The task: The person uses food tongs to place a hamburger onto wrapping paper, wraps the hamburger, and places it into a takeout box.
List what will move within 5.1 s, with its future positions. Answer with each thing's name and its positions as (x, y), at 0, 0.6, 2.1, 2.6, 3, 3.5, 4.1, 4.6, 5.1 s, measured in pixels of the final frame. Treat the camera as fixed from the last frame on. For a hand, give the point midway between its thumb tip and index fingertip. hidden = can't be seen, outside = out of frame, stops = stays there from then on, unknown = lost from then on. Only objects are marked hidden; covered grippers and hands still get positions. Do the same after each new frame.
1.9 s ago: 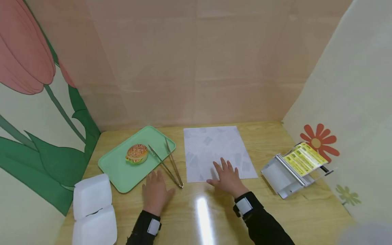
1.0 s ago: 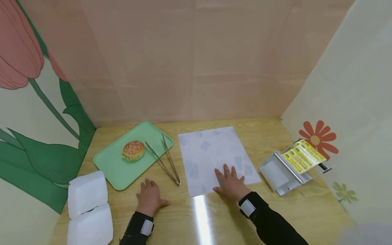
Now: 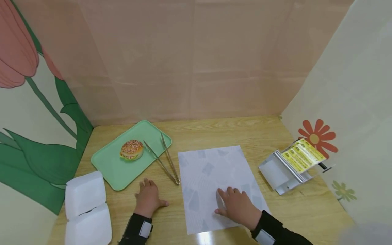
white printed wrapping paper: (220, 186) (218, 191) (205, 196) stops
right hand: (228, 202) (220, 193) (205, 191) (192, 176) (178, 162) (172, 158) (175, 155) (177, 153) (171, 159)

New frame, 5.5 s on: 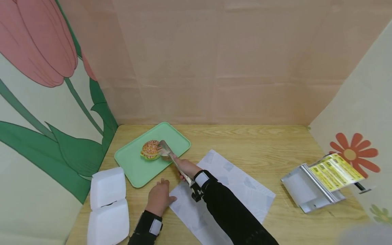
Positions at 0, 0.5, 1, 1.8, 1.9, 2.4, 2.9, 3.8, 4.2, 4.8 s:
metal food tongs: (175, 163) (173, 163) (173, 164) (196, 167) (200, 168) (216, 173) (241, 185) (252, 201) stops
sesame bun hamburger: (151, 150) (150, 150) (151, 150) (171, 151) (173, 152) (186, 155) (207, 175) (216, 195) stops
right hand: (184, 163) (181, 163) (182, 165) (205, 169) (207, 170) (225, 175) (254, 190) (268, 207) stops

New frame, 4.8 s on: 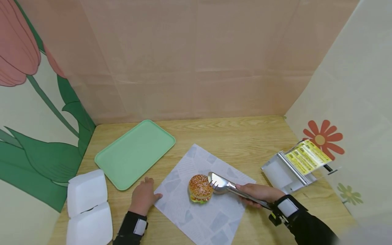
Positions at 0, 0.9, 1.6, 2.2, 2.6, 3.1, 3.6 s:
metal food tongs: (236, 191) (218, 158) (196, 142) (186, 141) (184, 141) (183, 138) (179, 138)
right hand: (250, 194) (227, 160) (207, 143) (194, 140) (192, 139) (192, 138) (189, 138)

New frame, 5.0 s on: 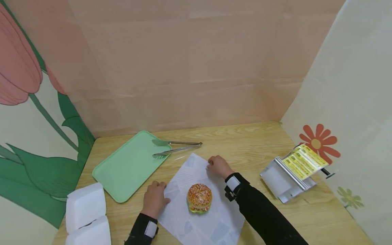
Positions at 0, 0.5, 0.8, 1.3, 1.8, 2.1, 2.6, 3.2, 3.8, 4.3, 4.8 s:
white printed wrapping paper: (202, 203) (198, 204) (198, 204) (196, 206) (196, 211) stops
left hand: (178, 194) (172, 191) (171, 191) (168, 190) (167, 193) (167, 194) (168, 192) (201, 202) (199, 199) stops
right hand: (218, 165) (214, 164) (207, 164) (206, 171) (207, 188) (206, 201) (206, 207) (206, 205) (210, 222) outside outside

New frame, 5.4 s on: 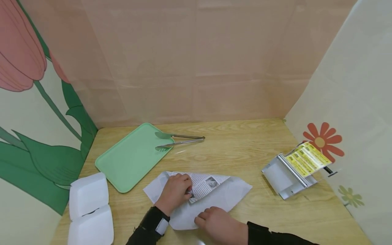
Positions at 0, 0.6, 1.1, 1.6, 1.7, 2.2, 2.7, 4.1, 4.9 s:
white printed wrapping paper: (197, 197) (196, 188) (195, 187) (196, 186) (196, 186) (195, 186) (194, 185) (195, 188) (198, 192)
left hand: (199, 193) (198, 189) (197, 176) (201, 181) (198, 184) (195, 180) (194, 174) (204, 181) (201, 184)
right hand: (209, 229) (208, 190) (208, 176) (209, 173) (209, 173) (208, 171) (207, 171) (217, 179) (219, 181)

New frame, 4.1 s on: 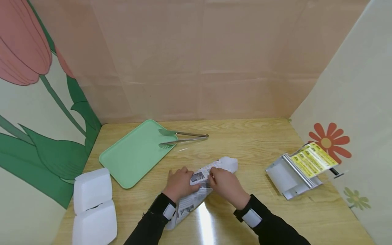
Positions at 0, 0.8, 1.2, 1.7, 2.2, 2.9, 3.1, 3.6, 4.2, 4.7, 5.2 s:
right hand: (221, 178) (222, 179) (221, 175) (222, 170) (221, 171) (224, 171) (222, 175) (217, 181) stops

